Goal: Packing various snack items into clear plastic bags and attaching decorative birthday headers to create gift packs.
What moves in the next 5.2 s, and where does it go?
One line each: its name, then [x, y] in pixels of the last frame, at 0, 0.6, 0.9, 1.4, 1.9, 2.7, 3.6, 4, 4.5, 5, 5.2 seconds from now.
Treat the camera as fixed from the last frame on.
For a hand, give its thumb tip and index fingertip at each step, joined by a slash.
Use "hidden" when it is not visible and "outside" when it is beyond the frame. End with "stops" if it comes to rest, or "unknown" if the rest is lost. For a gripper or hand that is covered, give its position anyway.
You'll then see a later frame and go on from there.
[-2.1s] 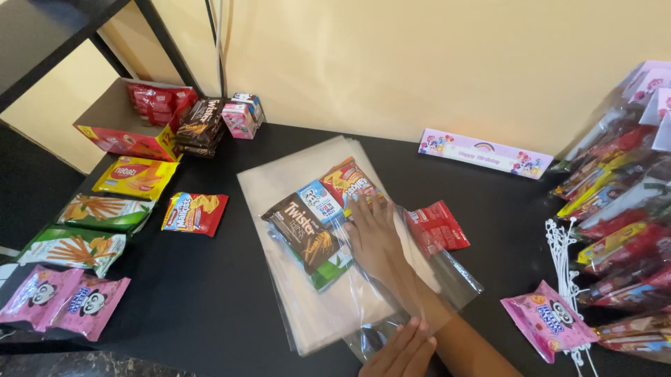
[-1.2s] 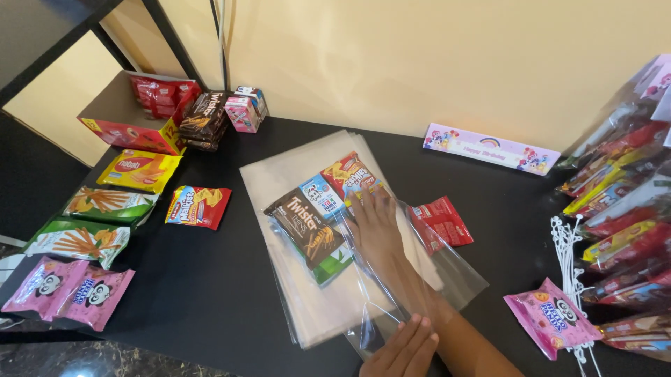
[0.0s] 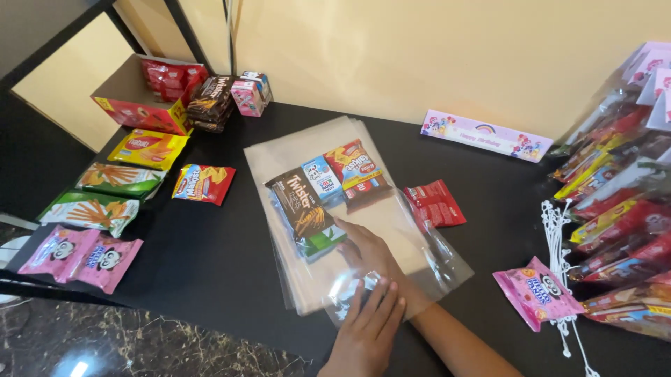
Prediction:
red Good Time cookie packet: [434, 205] [434, 205] [434, 205] [434, 205] [451, 200] [456, 345] [436, 348] stops
left hand: [385, 321]/[405, 301] [376, 330]/[397, 311] [372, 337]/[392, 315] [381, 344]/[393, 325] [392, 338]/[402, 322] [439, 340]/[437, 308] [435, 345]/[433, 321] [422, 334]/[423, 315] [443, 356]/[434, 314] [433, 342]/[422, 308] [436, 344]/[426, 311]
right hand: [341, 244]/[336, 219] [342, 268]/[330, 234] [351, 312]/[349, 280] [457, 240]/[455, 224] [454, 208]/[463, 190] [506, 301]/[453, 301] [477, 338]/[475, 319] [453, 359]/[437, 347] [452, 352]/[449, 334] [452, 366]/[447, 324] [452, 366]/[447, 326]

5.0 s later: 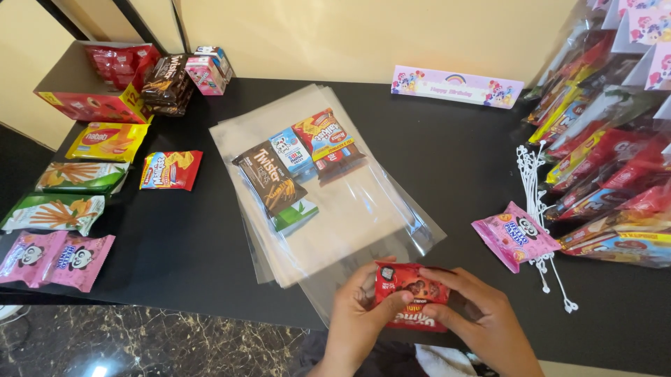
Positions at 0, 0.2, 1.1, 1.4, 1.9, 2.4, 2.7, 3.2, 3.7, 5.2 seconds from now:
red Good Time cookie packet: [413, 296] [416, 300] [416, 298] [416, 298] [419, 297] [431, 294] [430, 299] [425, 294] [440, 298] [437, 302]
left hand: [409, 293]/[398, 262] [411, 294]/[401, 264] [414, 296]/[394, 259] [410, 296]/[391, 255] [414, 297]/[388, 252] [415, 297]/[400, 259] [414, 294]/[399, 261] [399, 283]/[392, 259] [421, 306]/[426, 273] [415, 299]/[419, 284]
right hand: [429, 313]/[422, 274] [429, 313]/[422, 276] [427, 307]/[423, 281] [425, 309]/[422, 284] [430, 306]/[426, 281] [441, 305]/[439, 280] [442, 311]/[438, 279] [437, 304]/[438, 268] [452, 310]/[456, 266] [456, 306]/[459, 281]

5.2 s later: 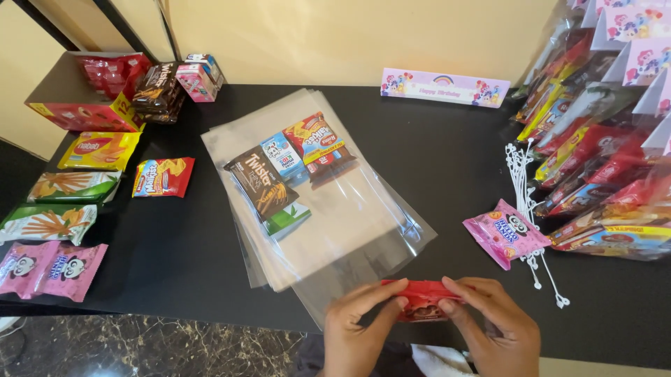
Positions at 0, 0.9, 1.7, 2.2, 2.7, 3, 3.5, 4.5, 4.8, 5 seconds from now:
red Good Time cookie packet: [423, 301] [424, 303] [428, 324] [427, 320] [436, 312] [457, 293] [446, 288] [414, 302] stops
left hand: [402, 298]/[406, 283] [394, 296]/[400, 276] [407, 298]/[412, 289] [402, 277]/[404, 268] [401, 276]/[405, 257] [429, 323]/[406, 252] [408, 306]/[399, 268] [409, 294]/[375, 234] [410, 290]/[389, 239] [410, 288]/[387, 239]
right hand: [444, 304]/[445, 279] [444, 307]/[449, 280] [460, 319]/[455, 306] [452, 358]/[451, 314] [446, 368]/[459, 295] [460, 349]/[490, 276] [445, 340]/[475, 270] [403, 334]/[449, 309] [398, 339]/[446, 314] [395, 336]/[434, 306]

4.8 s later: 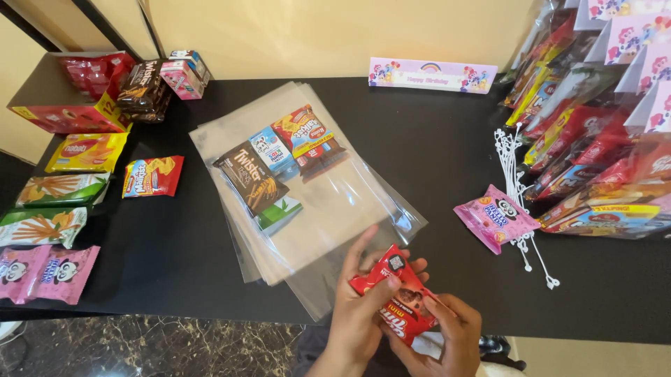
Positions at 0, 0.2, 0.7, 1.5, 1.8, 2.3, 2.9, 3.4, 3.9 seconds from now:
red Good Time cookie packet: [398, 296] [399, 292] [400, 292] [403, 309] [421, 306] [416, 287] [382, 291] [335, 233] [339, 232]
clear plastic bag with snacks: [316, 204] [316, 204] [316, 204] [316, 204] [316, 204] [311, 210] [300, 208] [287, 211] [288, 209]
left hand: [395, 277]/[376, 228] [396, 275]/[374, 229] [390, 266]/[394, 243] [388, 284]/[393, 268] [380, 295]/[376, 260] [348, 284]/[349, 271] [333, 283]/[332, 280] [330, 288]/[330, 287] [325, 287]/[324, 285]
right hand: [389, 327]/[434, 299] [386, 324]/[422, 293] [391, 317]/[407, 284] [398, 348]/[401, 295] [416, 344]/[421, 288] [415, 321]/[415, 267] [383, 324]/[376, 269] [342, 253]/[341, 221] [329, 253]/[351, 212]

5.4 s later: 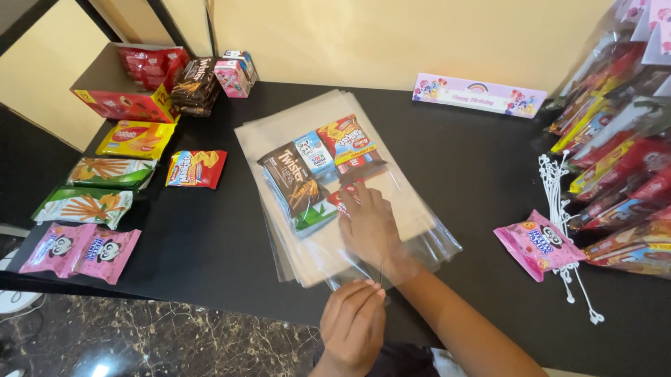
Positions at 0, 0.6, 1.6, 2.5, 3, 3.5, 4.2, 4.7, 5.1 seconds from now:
red Good Time cookie packet: [350, 201] [349, 188] [342, 187] [351, 186] [344, 187] [350, 191] stops
pink Hello Panda packet: [539, 244] [539, 244] [539, 244] [539, 244] [539, 244] [539, 244] [514, 249] [499, 310] [506, 348]
left hand: [382, 296]/[383, 293] [384, 297]/[388, 291] [383, 291]/[390, 288] [398, 296]/[398, 285] [393, 299]/[394, 290] [388, 297]/[389, 290] [477, 344]/[475, 339] [490, 309]/[488, 292] [498, 336]/[505, 324]
right hand: [342, 213]/[342, 193] [337, 203]/[338, 189] [338, 207]/[337, 183] [337, 221]/[340, 193] [336, 211]/[341, 188] [369, 290]/[363, 258] [515, 274]/[532, 234] [509, 352]/[527, 289] [524, 321]/[523, 310]

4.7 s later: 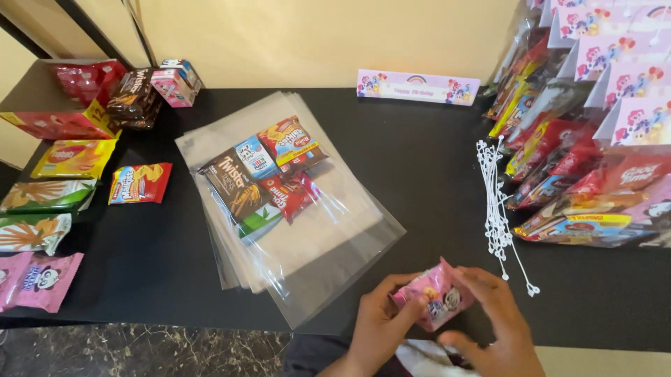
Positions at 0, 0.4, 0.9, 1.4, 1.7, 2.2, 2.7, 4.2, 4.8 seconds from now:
red Good Time cookie packet: [291, 194] [291, 194] [291, 194] [291, 194] [291, 194] [291, 194] [291, 194] [286, 200] [276, 194]
pink Hello Panda packet: [434, 296] [442, 332] [428, 334] [407, 313] [375, 286] [414, 276] [447, 248] stops
left hand: [424, 296]/[425, 280] [430, 323]/[439, 310] [411, 322]/[420, 303] [338, 296]/[353, 269] [342, 295]/[340, 268] [322, 288]/[324, 272] [315, 297]/[317, 290] stops
right hand: [443, 336]/[458, 274] [460, 304]/[460, 293] [451, 351]/[449, 271] [426, 308]/[411, 291] [386, 302]/[380, 271] [426, 295]/[428, 263] [467, 285]/[485, 254] [302, 206]/[285, 190] [283, 207]/[273, 192]

